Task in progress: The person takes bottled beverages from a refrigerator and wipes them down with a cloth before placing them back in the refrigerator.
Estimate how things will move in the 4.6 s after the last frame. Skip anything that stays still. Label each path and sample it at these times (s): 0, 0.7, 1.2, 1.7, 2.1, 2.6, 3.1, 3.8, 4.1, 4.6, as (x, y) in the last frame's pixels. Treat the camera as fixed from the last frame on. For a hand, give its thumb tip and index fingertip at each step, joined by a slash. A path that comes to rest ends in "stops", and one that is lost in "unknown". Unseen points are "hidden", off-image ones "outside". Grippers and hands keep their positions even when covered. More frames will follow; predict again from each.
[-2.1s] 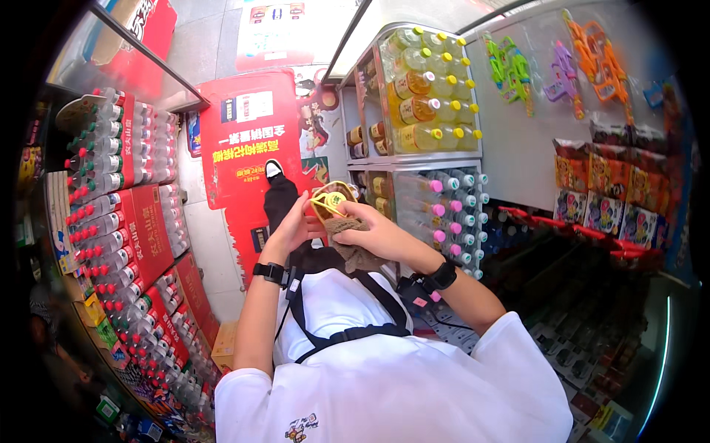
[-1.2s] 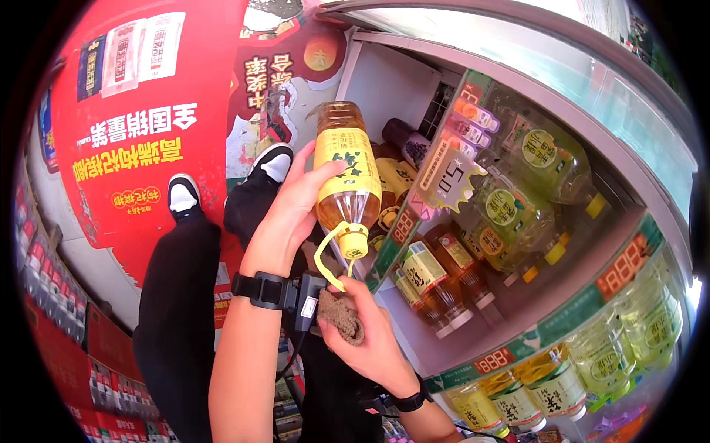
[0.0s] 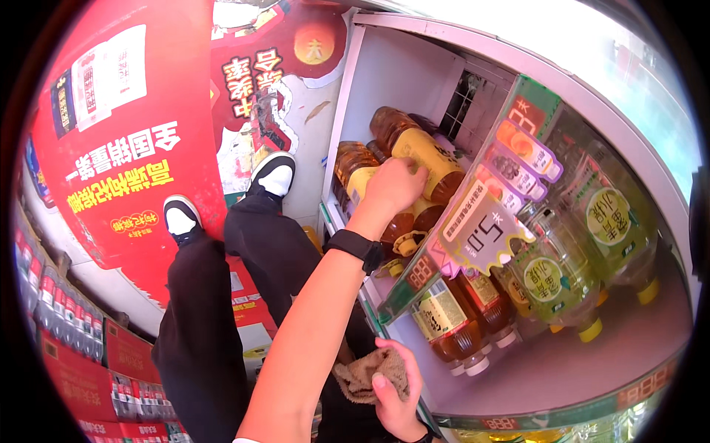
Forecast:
yellow-label tea bottle with yellow cap and handle: (420, 158) (388, 177) (388, 177) hidden hidden hidden hidden hidden hidden hidden
yellow-label tea bottle with yellow cap and handle: hidden (292, 300) (292, 300) (292, 300) (292, 300) (293, 303) (310, 409) outside outside outside
brown cloth: (369, 377) outside (316, 434) (307, 398) (328, 372) (313, 404) (322, 395) hidden outside outside
left hand: (425, 171)/(409, 161) (274, 438)/(311, 400) (309, 432)/(311, 422) (330, 417)/(336, 400) (280, 347)/(278, 333) (296, 326)/(293, 317) (307, 430)/(307, 432) unknown
right hand: (371, 378)/(384, 341) outside outside/(326, 440) (324, 405)/(309, 392) (329, 379)/(326, 369) (314, 405)/(312, 399) (324, 403)/(321, 395) unknown

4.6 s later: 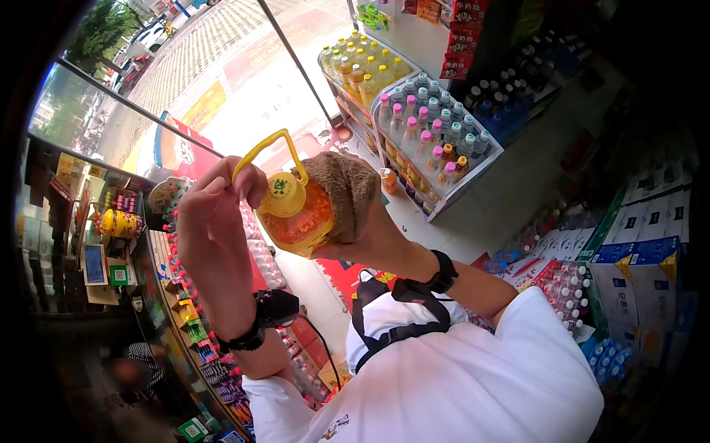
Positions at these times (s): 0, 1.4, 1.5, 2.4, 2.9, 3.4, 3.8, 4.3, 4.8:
yellow-label tea bottle with yellow cap and handle: (297, 216) (437, 128) (434, 137) (424, 214) (441, 259) (405, 277) (334, 270) (338, 279) (321, 285)
brown cloth: (345, 190) (442, 148) (426, 130) (398, 189) (450, 226) (439, 225) (363, 227) (294, 238) (258, 281)
left hand: (203, 187)/(216, 204) (428, 68)/(459, 77) (422, 72)/(456, 79) (352, 90)/(360, 120) (388, 140)/(373, 213) (333, 117)/(349, 148) (303, 304)/(311, 251) (288, 289)/(321, 250) (347, 282)/(312, 250)
right hand: (311, 245)/(336, 161) (421, 161)/(443, 113) (403, 157)/(444, 104) (406, 147)/(374, 132) (455, 241)/(392, 209) (425, 287)/(374, 230) (344, 273)/(319, 253) (279, 227)/(273, 213) (244, 269)/(252, 261)

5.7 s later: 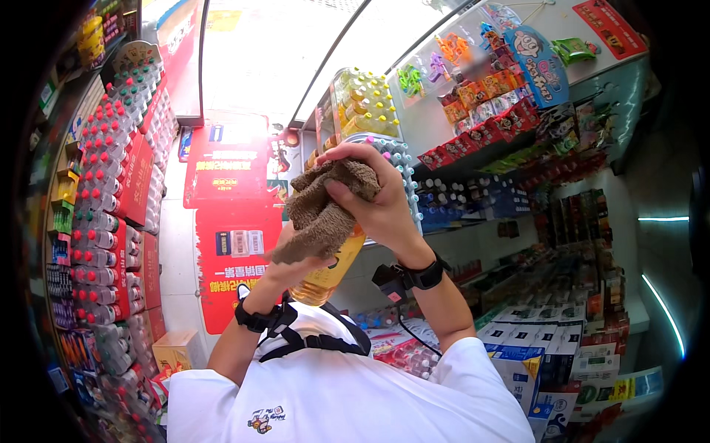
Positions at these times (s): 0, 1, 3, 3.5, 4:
yellow-label tea bottle with yellow cap and handle: (331, 257) (301, 277) (316, 401) (363, 300) (324, 276)
brown cloth: (325, 208) hidden (364, 437) (422, 316) hidden
left hand: (335, 261)/(327, 219) (325, 261)/(267, 253) (342, 393)/(361, 402) (373, 288)/(400, 290) (296, 196)/(288, 205)
right hand: (329, 188)/(332, 157) (305, 305)/(296, 305) (363, 419)/(376, 428) (409, 302)/(422, 301) (331, 270)/(339, 273)

